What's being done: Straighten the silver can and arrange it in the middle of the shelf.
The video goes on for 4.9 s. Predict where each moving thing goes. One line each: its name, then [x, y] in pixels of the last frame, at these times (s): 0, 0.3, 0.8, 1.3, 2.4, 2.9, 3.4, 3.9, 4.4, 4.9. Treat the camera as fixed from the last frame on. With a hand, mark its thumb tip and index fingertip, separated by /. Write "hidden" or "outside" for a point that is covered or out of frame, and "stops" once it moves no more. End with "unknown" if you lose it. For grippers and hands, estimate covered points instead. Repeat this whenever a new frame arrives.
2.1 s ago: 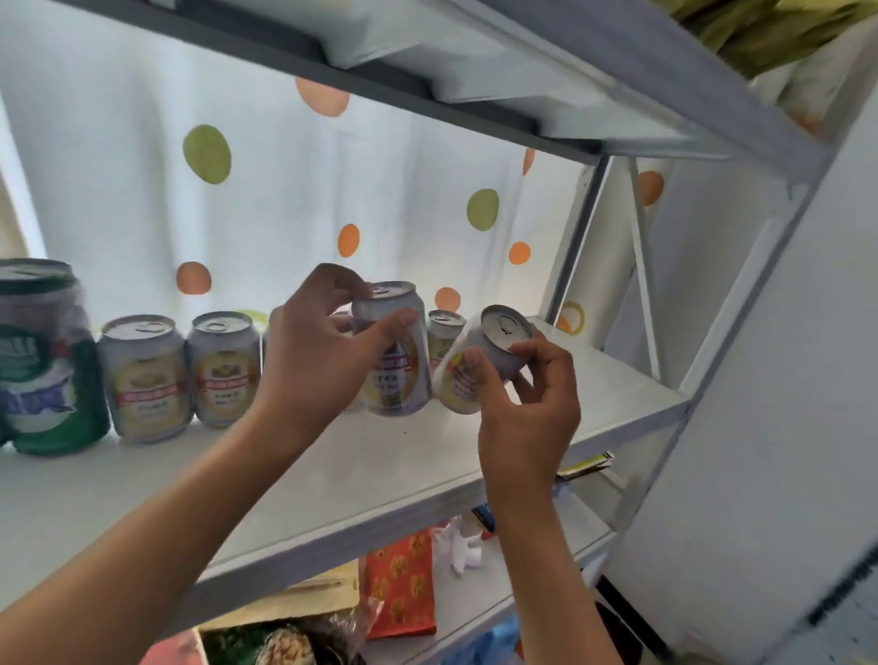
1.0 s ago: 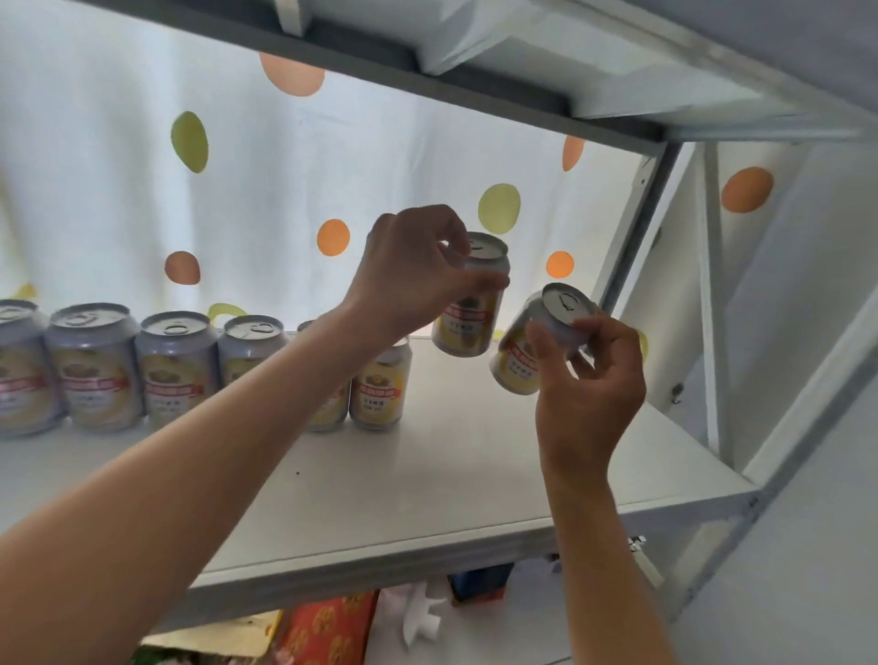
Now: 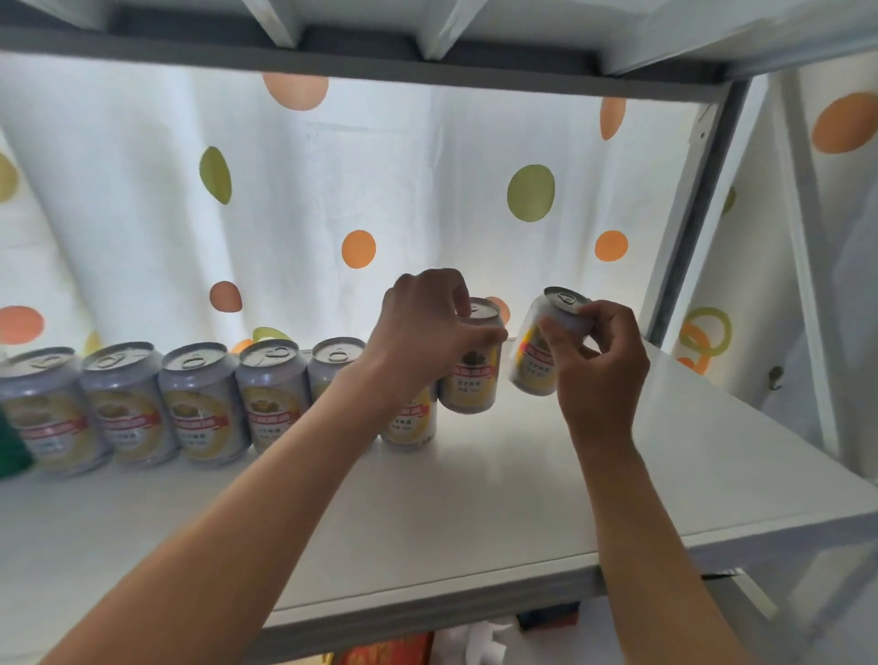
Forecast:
silver beer can with yellow label: [472, 359] [467, 375] [467, 379] [467, 384] [465, 392] [467, 391] [467, 396] [473, 381] stops
silver beer can with yellow label: [549, 341] [557, 351] [556, 355] [556, 356] [573, 300] [531, 345] [522, 368] [519, 381] [520, 392] [520, 392]
left hand: [501, 330]/[462, 318] [493, 352]/[458, 334] [493, 356]/[459, 333] [490, 356]/[467, 336] [489, 355]/[464, 350] [483, 347]/[459, 351] [474, 351]/[451, 364] [474, 347]/[463, 349] [502, 373]/[517, 320] [320, 452]/[311, 361]
right hand: [548, 316]/[576, 310] [559, 324]/[589, 319] [555, 329]/[582, 322] [554, 329]/[582, 322] [569, 276]/[607, 262] [511, 322]/[540, 306] [510, 348]/[536, 333] [511, 363]/[534, 350] [535, 357]/[525, 329] [370, 388]/[369, 338]

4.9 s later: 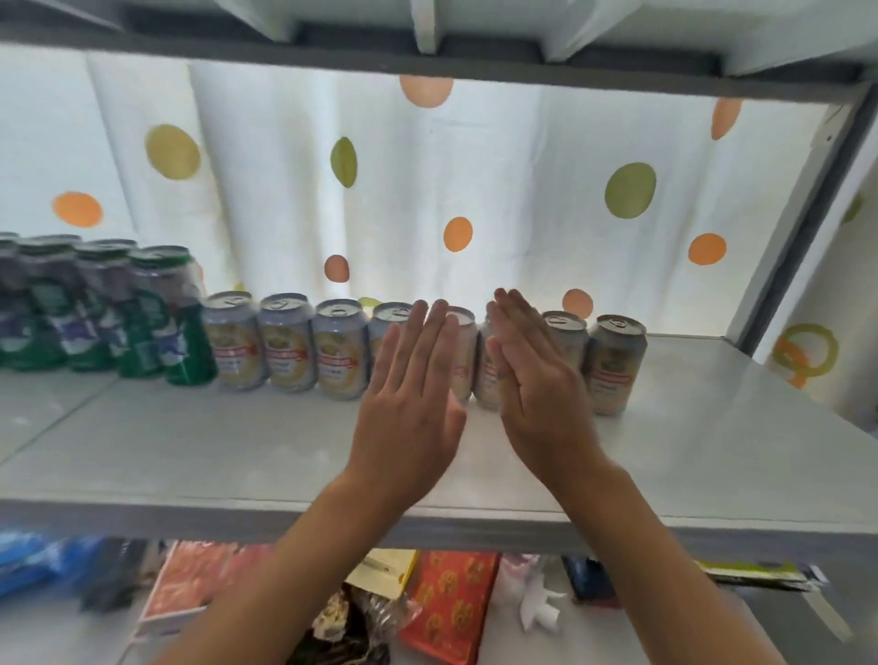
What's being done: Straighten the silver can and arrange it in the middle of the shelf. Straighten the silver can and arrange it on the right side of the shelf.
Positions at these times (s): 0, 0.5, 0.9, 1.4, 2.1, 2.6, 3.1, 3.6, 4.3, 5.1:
left hand: [445, 389]/[446, 315] outside outside outside outside outside outside outside outside outside
right hand: [492, 342]/[491, 303] [55, 378]/[55, 321] outside outside outside outside outside outside outside outside

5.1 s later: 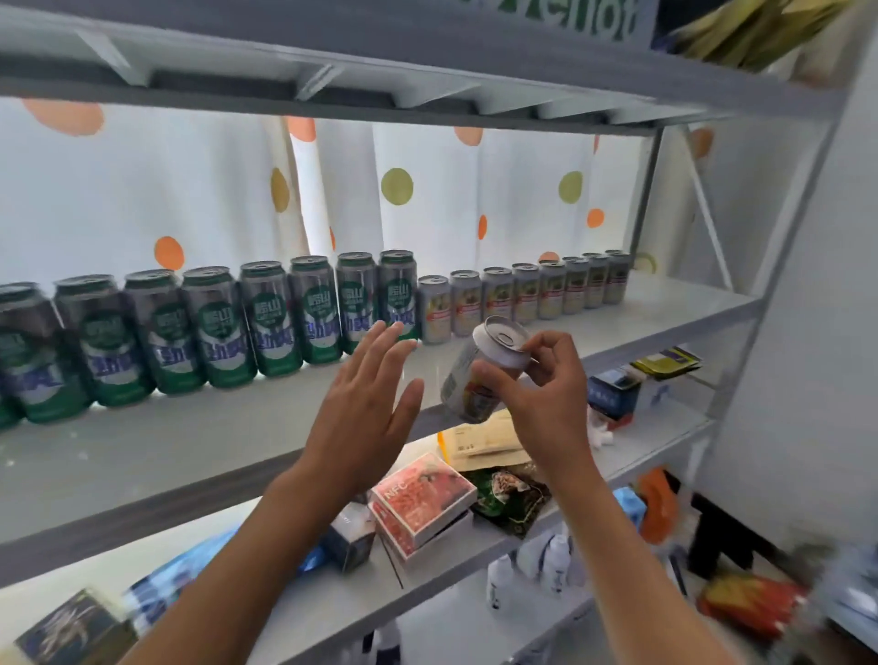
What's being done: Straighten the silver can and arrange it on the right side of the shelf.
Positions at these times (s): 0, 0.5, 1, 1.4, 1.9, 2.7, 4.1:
silver beer can with yellow label: [484, 370] [618, 347] [631, 324] [623, 299] [647, 284] [668, 248] [630, 274]
left hand: [419, 379]/[414, 344] [577, 367]/[559, 337] [599, 338]/[581, 312] [595, 306]/[584, 281] [617, 295]/[614, 266] [633, 260]/[643, 241] [633, 261]/[623, 258]
right hand: [477, 362]/[522, 345] [620, 338]/[666, 322] [632, 317]/[672, 302] [618, 291]/[651, 276] [639, 277]/[668, 262] [670, 242]/[690, 225] [631, 266]/[638, 250]

